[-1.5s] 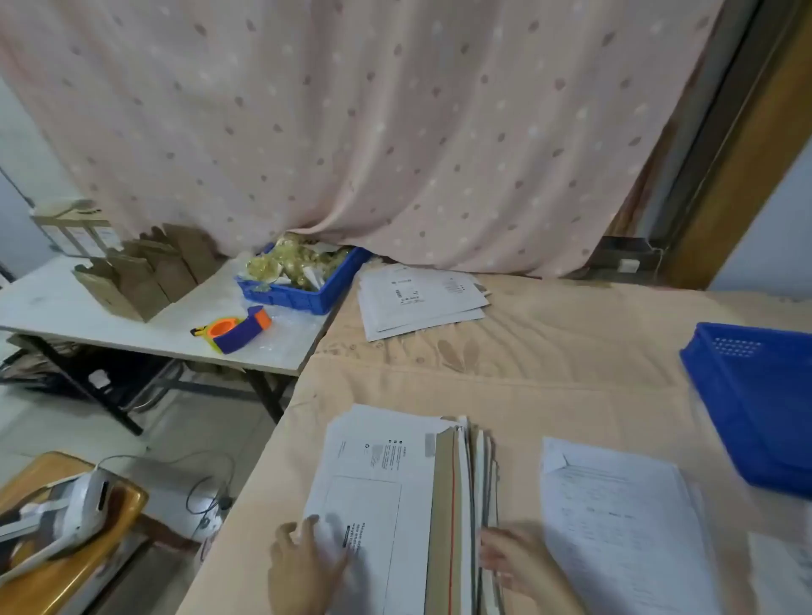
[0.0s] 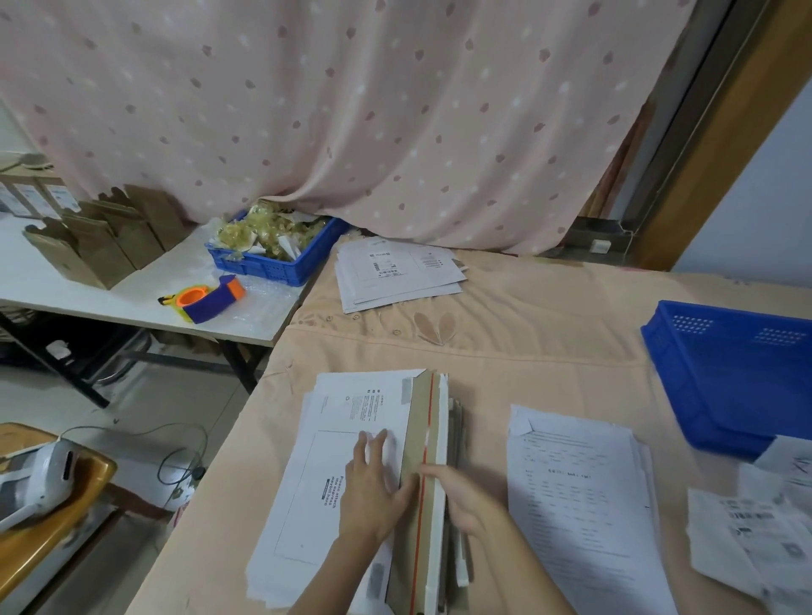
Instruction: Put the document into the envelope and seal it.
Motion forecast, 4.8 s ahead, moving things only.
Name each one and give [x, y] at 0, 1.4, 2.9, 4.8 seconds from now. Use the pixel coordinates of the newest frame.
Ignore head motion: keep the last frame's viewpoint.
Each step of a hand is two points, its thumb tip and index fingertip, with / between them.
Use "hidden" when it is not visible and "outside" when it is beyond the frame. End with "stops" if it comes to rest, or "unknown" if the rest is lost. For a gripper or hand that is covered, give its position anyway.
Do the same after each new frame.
white cardboard envelope: [362, 492] [364, 472] [385, 447] [455, 474]
left hand: [415, 468]/[383, 427] [364, 438]/[371, 420] [400, 450]/[422, 398] [461, 434]/[476, 406]
right hand: [415, 469]/[406, 474] [407, 484]/[396, 495] [424, 424]/[407, 394] [476, 451]/[456, 447]

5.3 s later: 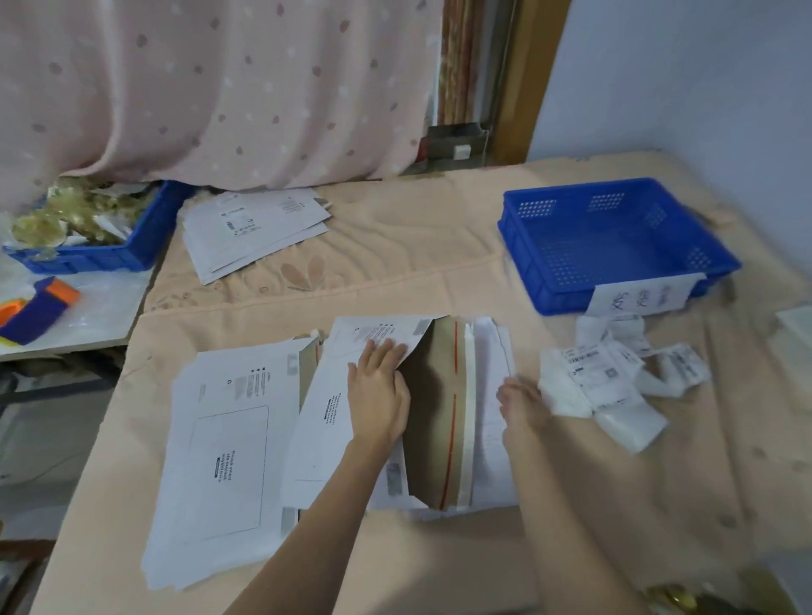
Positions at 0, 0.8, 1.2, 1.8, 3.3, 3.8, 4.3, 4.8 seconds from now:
white cardboard envelope: [378, 413] [371, 400] [370, 394] [328, 402] [320, 409] [321, 406] [320, 403] [340, 395]
printed paper document: [492, 412] [483, 403] [489, 366] [475, 325] [420, 366] [405, 365] [393, 379] [383, 373]
left hand: [386, 374]/[403, 346] [381, 357]/[396, 332] [378, 348]/[393, 325] [338, 362]/[348, 337] [338, 363]/[345, 336] [329, 368]/[339, 333] [328, 363]/[337, 329] [338, 360]/[346, 325]

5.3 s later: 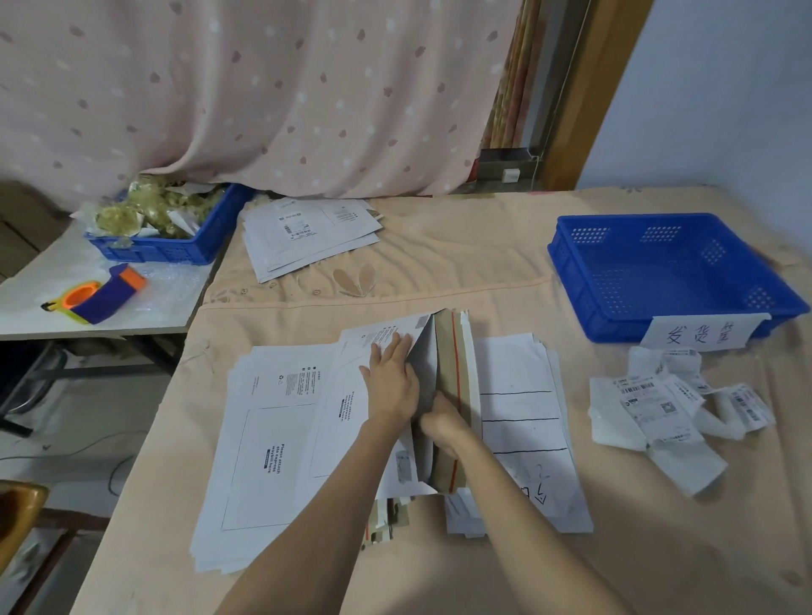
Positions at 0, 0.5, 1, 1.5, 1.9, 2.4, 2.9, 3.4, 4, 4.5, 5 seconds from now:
white cardboard envelope: [393, 406] [388, 398] [392, 396] [379, 376] [359, 377] [397, 377] [414, 403] stops
left hand: [395, 368]/[406, 335] [388, 364]/[397, 331] [397, 360]/[400, 336] [386, 301]/[356, 281] [362, 298]/[330, 291] [351, 309]/[331, 322] [339, 382]/[309, 387] [394, 375]/[384, 338] [391, 367]/[387, 342] [391, 370]/[384, 360] [382, 383]/[377, 363]
right hand: [415, 416]/[413, 400] [465, 376]/[470, 380] [450, 360]/[444, 358] [437, 344]/[433, 336] [470, 354]/[466, 383] [461, 345]/[473, 344] [456, 377]/[476, 341] [420, 380]/[438, 348] [419, 367]/[433, 350] [421, 364]/[433, 365] [423, 360]/[436, 359]

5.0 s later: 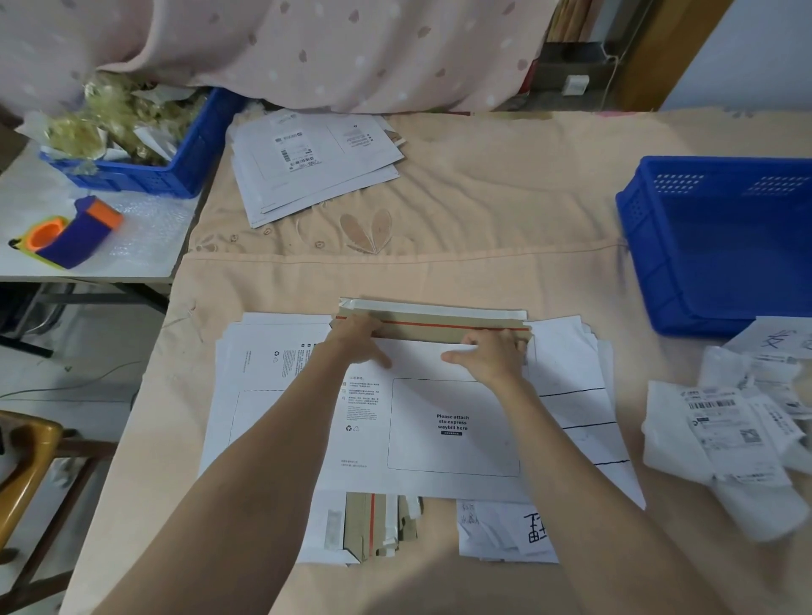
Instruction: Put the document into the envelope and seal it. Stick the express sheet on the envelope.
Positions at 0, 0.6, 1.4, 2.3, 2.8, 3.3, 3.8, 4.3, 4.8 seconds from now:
white cardboard envelope: [429, 403] [432, 405] [437, 413] [438, 415] [425, 420] [418, 415] [425, 415] stops
express shipping label: [732, 435] [732, 435] [732, 435] [732, 435] [732, 435] [732, 435] [737, 423] [736, 416] [731, 409]
left hand: [394, 372]/[389, 342] [386, 362]/[375, 335] [386, 404]/[354, 367] [377, 378]/[350, 347] [493, 390]/[495, 348] [500, 377]/[499, 346] [673, 436]/[672, 434] [692, 417]/[672, 403] [677, 420]/[684, 408]
right hand: [445, 350]/[461, 347] [443, 356]/[468, 347] [403, 355]/[381, 337] [379, 367]/[365, 346] [506, 388]/[508, 357] [515, 386]/[516, 350] [744, 449]/[780, 447] [784, 451]/[797, 450] [778, 451]/[785, 443]

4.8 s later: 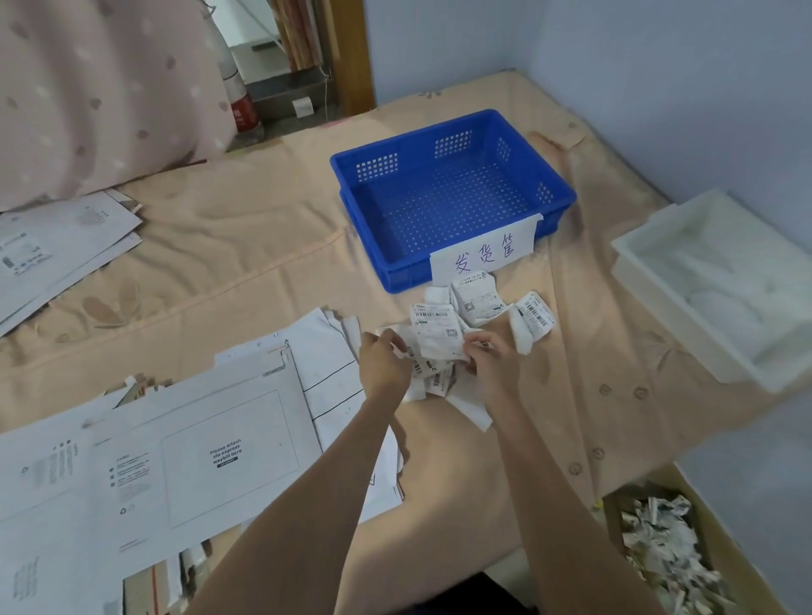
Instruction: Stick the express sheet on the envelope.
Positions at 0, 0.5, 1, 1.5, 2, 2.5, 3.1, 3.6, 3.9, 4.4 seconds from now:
express shipping label: [438, 332] [430, 329] [422, 334] [403, 328] [412, 324] [408, 333] [410, 327] [415, 326] [409, 326] [419, 325]
translucent label backing paper: hidden hidden hidden hidden [390, 325] [392, 334] [390, 326] [378, 308] stops
left hand: [402, 360]/[404, 347] [417, 342]/[422, 345] [413, 339]/[416, 344] [382, 321]/[390, 326] [385, 325]/[380, 330] [385, 330]/[397, 332] [374, 308]/[376, 316] [371, 307]/[379, 316] [377, 306]/[385, 316] [364, 312]/[370, 315]
right hand: [467, 351]/[465, 343] [448, 344]/[444, 340] [428, 327]/[428, 330] [404, 323]/[410, 332] [423, 305]/[411, 325] [411, 308]/[413, 323] [411, 298]/[412, 316] [402, 333]/[405, 328] [403, 304]/[403, 309] [423, 319]/[425, 314]

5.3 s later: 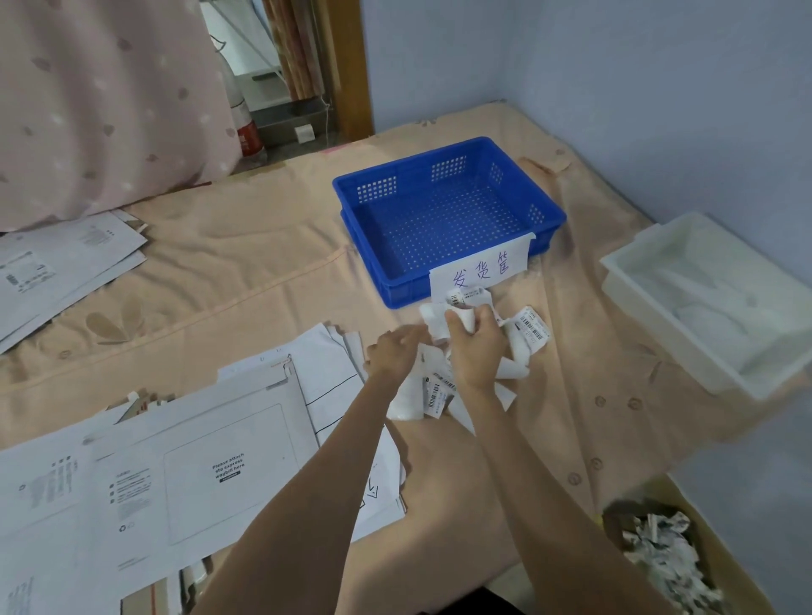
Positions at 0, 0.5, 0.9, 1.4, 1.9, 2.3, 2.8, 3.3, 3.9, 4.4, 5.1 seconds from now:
express shipping label: [457, 320] [382, 338] [286, 406] [225, 449] [228, 449] [228, 450] [230, 452] [234, 451] [237, 463] stops
translucent label backing paper: [409, 374] [390, 374] stops
left hand: [424, 321]/[433, 331] [365, 339]/[366, 344] [274, 403]/[276, 414] [199, 470]/[208, 441] [203, 463]/[211, 436] [204, 460]/[211, 436] [205, 468]/[215, 437] [217, 460]/[212, 435] [231, 502]/[212, 436] [227, 515]/[202, 433] [208, 480]/[202, 433]
right hand: [451, 311]/[458, 322] [363, 363]/[380, 352] [302, 405]/[288, 393] [240, 452]/[229, 439] [242, 448]/[232, 434] [244, 446]/[234, 432] [257, 458]/[239, 435] [247, 448]/[248, 415] [241, 502]/[250, 416] [271, 501]/[250, 416] [274, 437]/[269, 403]

